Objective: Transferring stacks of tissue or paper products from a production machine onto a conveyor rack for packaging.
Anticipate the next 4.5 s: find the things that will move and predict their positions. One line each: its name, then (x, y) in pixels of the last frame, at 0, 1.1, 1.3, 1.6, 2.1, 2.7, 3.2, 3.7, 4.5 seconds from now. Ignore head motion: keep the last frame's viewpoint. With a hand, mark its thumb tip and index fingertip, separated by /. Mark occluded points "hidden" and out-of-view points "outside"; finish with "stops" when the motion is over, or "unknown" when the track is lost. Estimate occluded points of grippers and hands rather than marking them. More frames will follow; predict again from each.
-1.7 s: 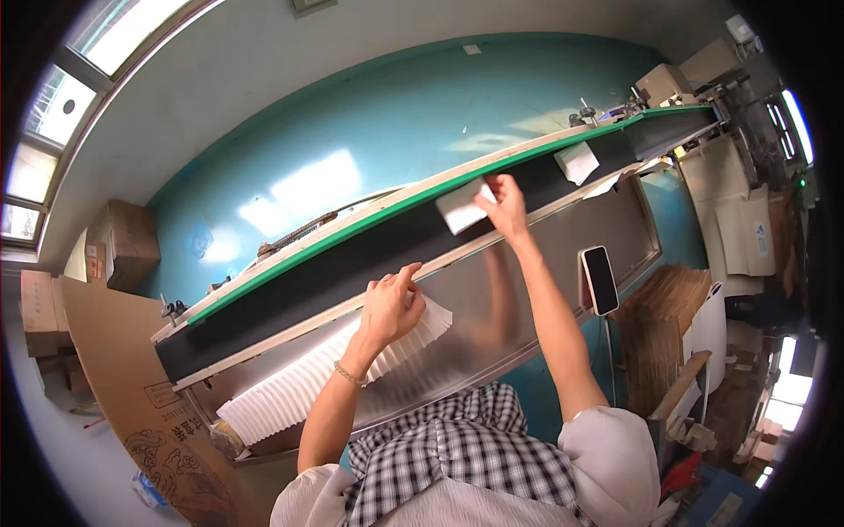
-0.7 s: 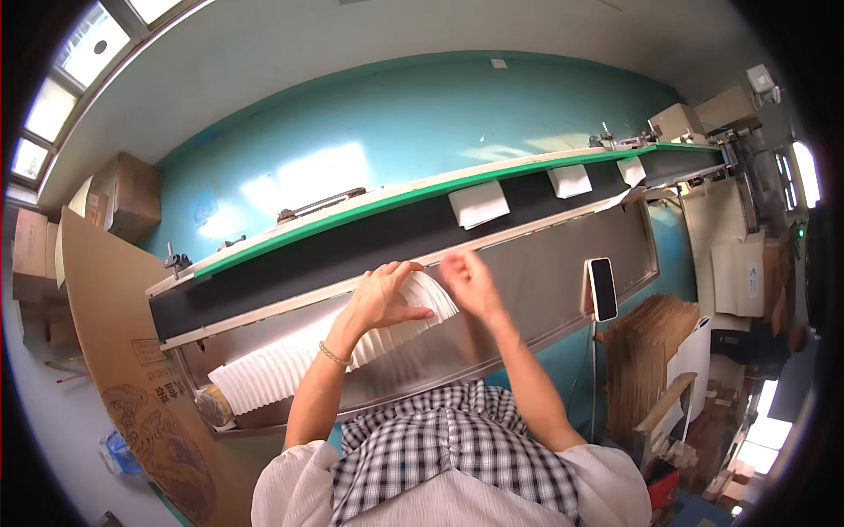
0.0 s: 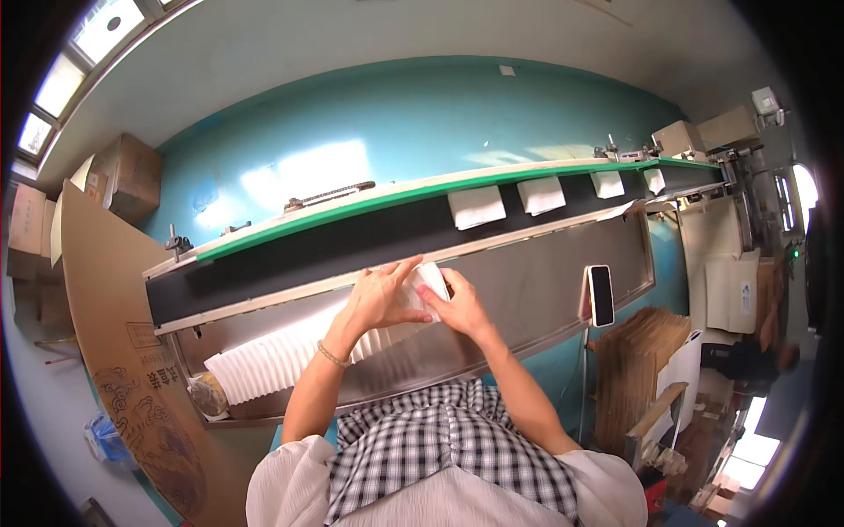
long row of folded white tissues: (314, 349) (307, 351) (304, 350) (299, 351) (298, 351) (294, 352) (288, 354) (285, 353) (279, 357)
folded white tissue stack: (431, 283) (506, 219) (506, 219) (506, 219) (506, 219) (506, 219) hidden hidden hidden
folded white tissue stack: hidden hidden hidden hidden hidden (422, 262) (592, 196) stops
left hand: (428, 319)/(416, 263) (417, 321)/(404, 274) (414, 325)/(400, 274) (411, 322)/(396, 276) (406, 329)/(392, 271) (402, 325)/(383, 280) (391, 327)/(373, 283) (385, 336)/(365, 278) (373, 331)/(354, 286)
right hand: (428, 276)/(435, 268) (432, 260)/(431, 255) (417, 291)/(417, 281) (420, 298)/(418, 291) (407, 291)/(409, 289) (433, 268)/(431, 267) (407, 298)/(405, 295) (384, 292)/(389, 286) (394, 296)/(393, 293)

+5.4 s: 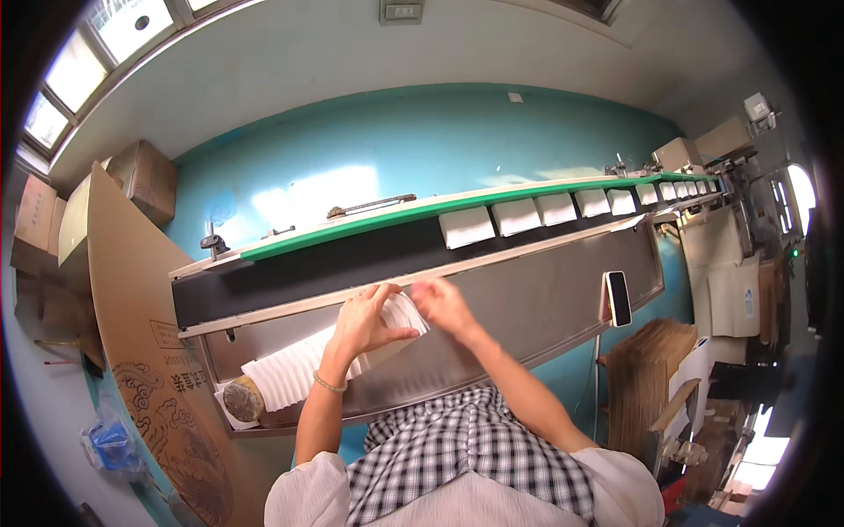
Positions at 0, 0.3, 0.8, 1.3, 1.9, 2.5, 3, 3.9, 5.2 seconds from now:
long row of folded white tissues: (319, 356) (315, 357) (310, 354) (302, 357) (299, 356) (300, 353) (301, 356) (291, 356) (281, 360)
left hand: (416, 335)/(398, 290) (407, 336)/(388, 292) (398, 337)/(379, 291) (392, 338)/(374, 291) (385, 336)/(365, 292) (377, 341)/(359, 294) (371, 342)/(352, 297) (357, 347)/(339, 305) (333, 354)/(316, 317)
right hand: (419, 284)/(417, 284) (419, 303)/(417, 305) (396, 307)/(398, 301) (389, 305)/(394, 296) (388, 308)/(389, 307) (379, 307)/(380, 306) (363, 314)/(372, 298) (365, 319)/(366, 314) (346, 331)/(348, 325)

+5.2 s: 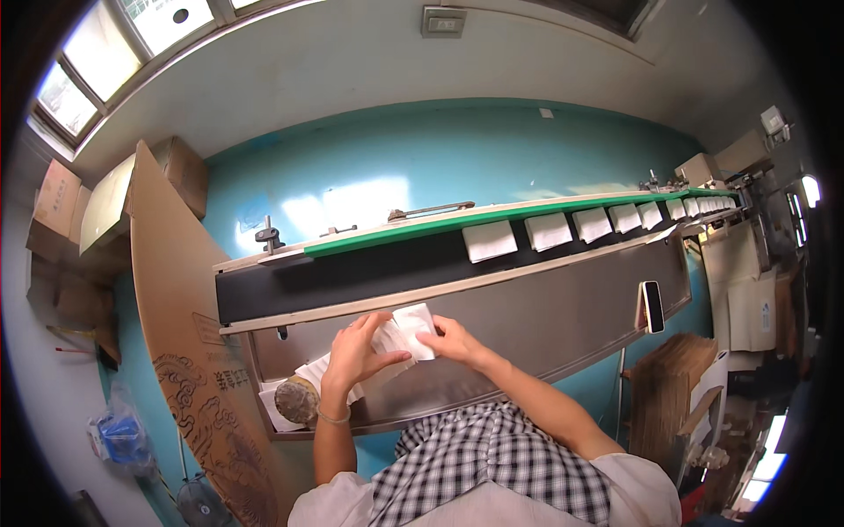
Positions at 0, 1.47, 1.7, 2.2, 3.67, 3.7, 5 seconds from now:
long row of folded white tissues: (350, 362) (341, 362) (357, 355) (354, 364) (384, 339) (387, 339) (408, 332)
folded white tissue stack: hidden (401, 333) (586, 225) stops
left hand: (409, 356)/(390, 317) (385, 362)/(366, 325) (386, 358)/(360, 322) (341, 409)/(317, 405) (413, 338)/(362, 317) (414, 337)/(363, 315) (440, 343)/(387, 309)
right hand: (415, 334)/(415, 328) (399, 330)/(398, 329) (401, 305)/(402, 305) (390, 341)/(387, 339) (458, 278)/(453, 281) (455, 284)/(451, 288) (442, 326)/(433, 325)

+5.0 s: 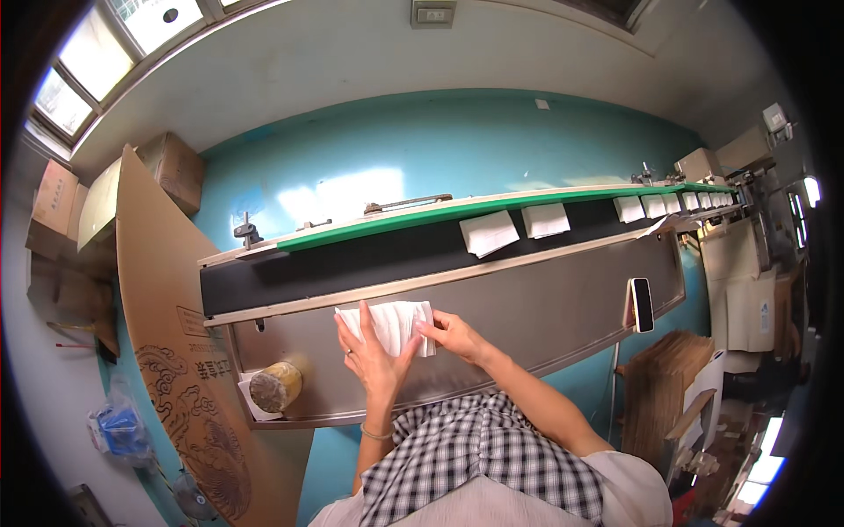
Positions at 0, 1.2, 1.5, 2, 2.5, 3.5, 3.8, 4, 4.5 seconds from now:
long row of folded white tissues: (382, 327) (411, 308) (405, 312) (418, 307) (414, 313) (413, 313) (426, 311) (413, 317) (425, 310)
folded white tissue stack: hidden (469, 296) (465, 282) (628, 211) stops
folded white tissue stack: hidden hidden hidden (477, 296) (486, 260) (589, 216) stops
folded white tissue stack: hidden hidden hidden hidden hidden (478, 262) (517, 226) stops
left hand: (417, 339)/(361, 304) (432, 323)/(370, 297) (432, 328)/(369, 296) (444, 326)/(379, 295) (438, 328)/(381, 297) (434, 327)/(390, 300) (442, 324)/(406, 299) (440, 327)/(400, 300) (433, 324)/(411, 299)
right hand: (419, 320)/(411, 319) (438, 295)/(434, 301) (458, 291)/(456, 288) (442, 300)/(438, 306) (471, 277)/(466, 277) (471, 279)/(466, 279) (440, 302)/(440, 299) (442, 315)/(438, 315) (432, 304)/(430, 301)

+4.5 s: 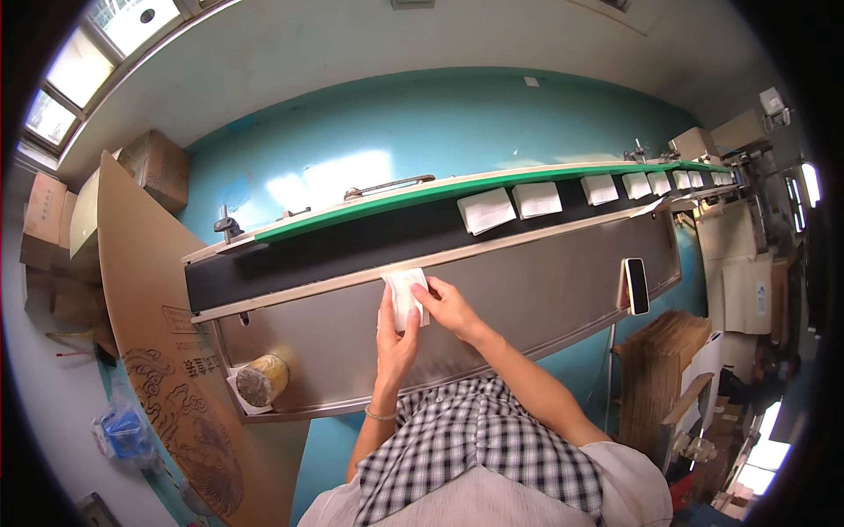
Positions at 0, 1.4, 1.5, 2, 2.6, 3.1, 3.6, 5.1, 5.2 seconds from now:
left hand: (414, 311)/(391, 286) (410, 354)/(406, 339) (423, 359)/(417, 342) (423, 432)/(408, 422) (425, 504)/(409, 504) outside outside outside outside
right hand: (412, 290)/(411, 287) (421, 390)/(369, 373) outside unknown

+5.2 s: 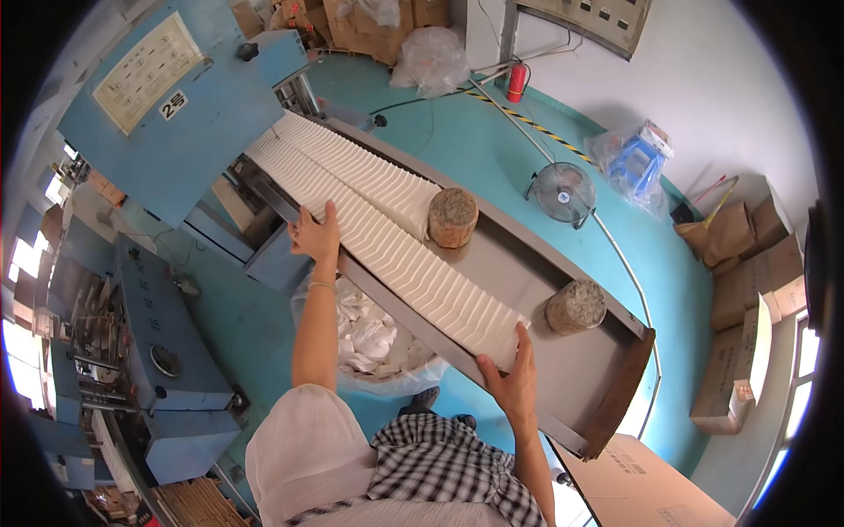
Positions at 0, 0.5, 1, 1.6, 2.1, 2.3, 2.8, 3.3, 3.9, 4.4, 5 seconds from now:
cylindrical stone weight: (575, 307) (575, 307) (575, 307) (575, 307) (571, 313) (551, 285) (396, 253) (347, 218) (342, 227) stops
long row of folded white tissues: (419, 286) (427, 285) (442, 273) (506, 353) (499, 347) (487, 342) (463, 328) (465, 330) (516, 370) (526, 381) outside
left hand: (333, 204)/(304, 208) (331, 208)/(312, 212) (361, 207)/(350, 197) (443, 269)/(429, 244) (446, 296)/(429, 269) (446, 299)/(427, 272) (450, 296)/(432, 269) (451, 302)/(436, 275) (439, 310)/(435, 267) (463, 362)/(479, 313) (560, 526)/outside
right hand: (481, 358)/(524, 323) (485, 360)/(529, 327) (490, 329)/(525, 299) (578, 389)/(604, 378) (562, 322)/(575, 277) (542, 300)/(549, 250) (389, 263)/(377, 229) (350, 227)/(351, 202) (605, 421)/(636, 422) (540, 420)/(581, 393) unknown

